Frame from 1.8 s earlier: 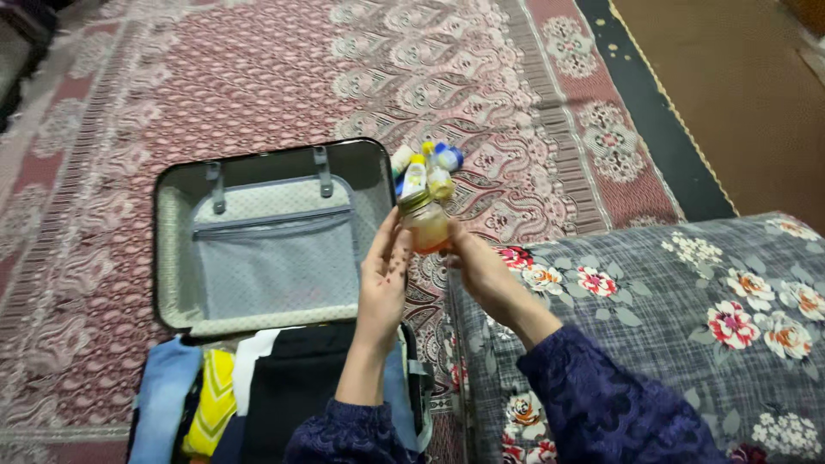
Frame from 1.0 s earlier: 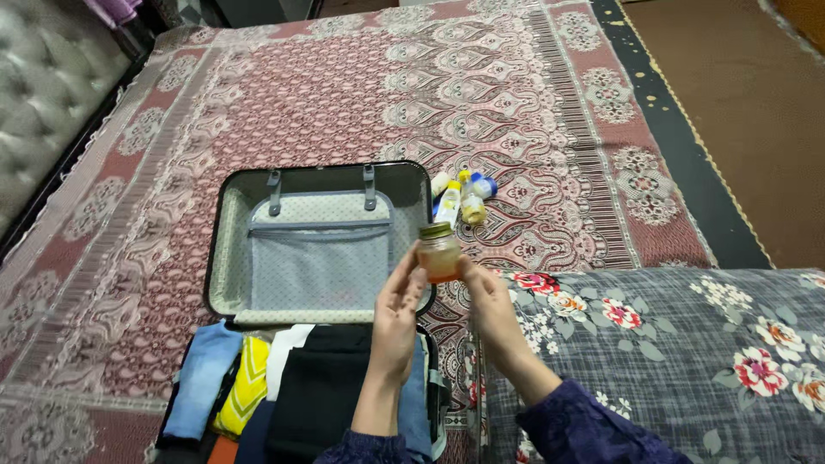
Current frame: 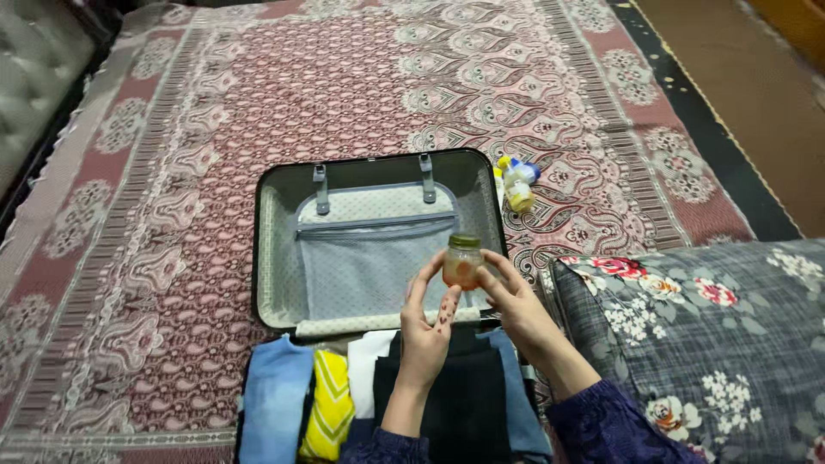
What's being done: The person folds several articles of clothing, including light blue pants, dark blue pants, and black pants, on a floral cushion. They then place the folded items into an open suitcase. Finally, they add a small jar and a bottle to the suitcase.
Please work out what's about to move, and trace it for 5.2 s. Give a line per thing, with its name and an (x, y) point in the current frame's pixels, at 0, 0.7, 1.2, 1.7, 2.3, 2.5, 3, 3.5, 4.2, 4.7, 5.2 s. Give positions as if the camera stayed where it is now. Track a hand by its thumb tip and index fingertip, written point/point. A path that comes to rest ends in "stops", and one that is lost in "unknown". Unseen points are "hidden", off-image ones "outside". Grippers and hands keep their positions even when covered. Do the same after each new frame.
small glass jar with gold lid: (462, 262) (446, 220) (405, 211) (414, 290) stops
clear bottle with yellow cap: (516, 188) (516, 188) (516, 188) (516, 188) (516, 188) (516, 188) (516, 188) (516, 188) (523, 177) (550, 145) (583, 162)
left hand: (461, 290)/(443, 253) (388, 253)/(378, 229) (393, 246)/(389, 239) (394, 263)/(398, 251) (387, 247)/(386, 230) (410, 252)/(413, 234) (520, 254)/(522, 234) (548, 217)/(533, 197) (508, 205)/(503, 204) (543, 177)/(529, 168) (570, 213)/(545, 189)
right hand: (487, 274)/(479, 257) (442, 224)/(461, 213) (405, 228)/(418, 207) (414, 276)/(409, 270) (424, 220)/(423, 211) (465, 221)/(465, 212) (566, 227)/(566, 224) (586, 198)/(583, 196) (537, 193)/(543, 184) (569, 175)/(557, 174) (595, 206)/(577, 188)

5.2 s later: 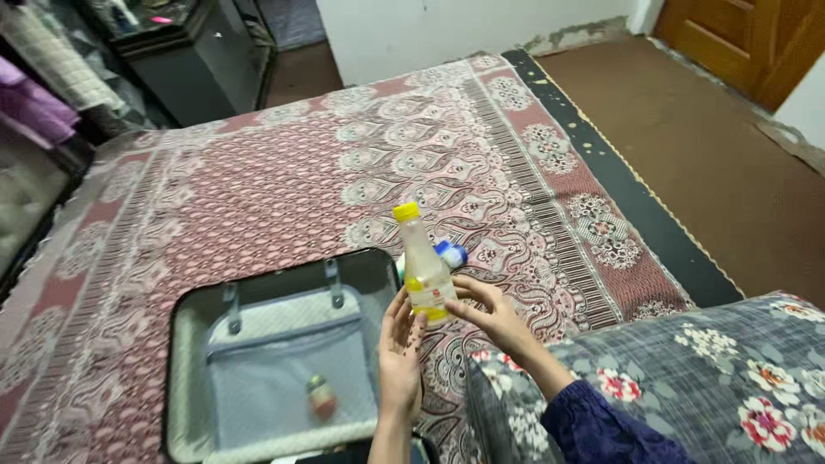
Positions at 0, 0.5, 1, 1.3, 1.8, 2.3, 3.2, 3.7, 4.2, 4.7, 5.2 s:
clear bottle with yellow cap: (424, 266) (410, 323) (374, 351) (297, 377) (313, 345) (311, 297) (319, 375) (290, 392) stops
left hand: (423, 317)/(407, 289) (423, 399)/(371, 356) (370, 442)/(339, 397) (289, 438)/(281, 398) (272, 378)/(262, 355) (279, 358)/(281, 341) (262, 365)/(268, 353) (274, 368)/(274, 345) (347, 396)/(341, 353) (448, 356)/(435, 321) (475, 282)/(457, 261)
right hand: (451, 305)/(447, 281) (434, 359)/(422, 324) (406, 378)/(380, 355) (307, 424)/(328, 358) (302, 373)/(328, 338) (305, 327)/(330, 292) (316, 376)/(308, 366) (301, 335)/(302, 325) (403, 354)/(402, 326) (484, 333)/(486, 310) (496, 271)/(499, 251)

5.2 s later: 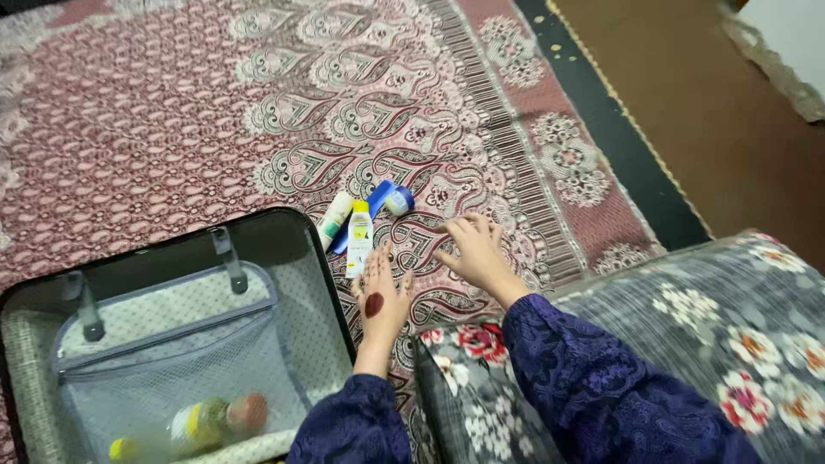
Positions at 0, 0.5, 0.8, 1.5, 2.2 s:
petroleum jelly tub with blue lid: (398, 201) (398, 201) (413, 192) (388, 238) (268, 440)
left hand: (410, 273)/(385, 246) (414, 218)/(394, 196) (420, 200)/(399, 183) (357, 248)/(391, 232) outside/(214, 430)
right hand: (435, 259)/(438, 231) (433, 219)/(438, 186) (427, 209)/(428, 182) (409, 264)/(398, 207) outside/(245, 445)

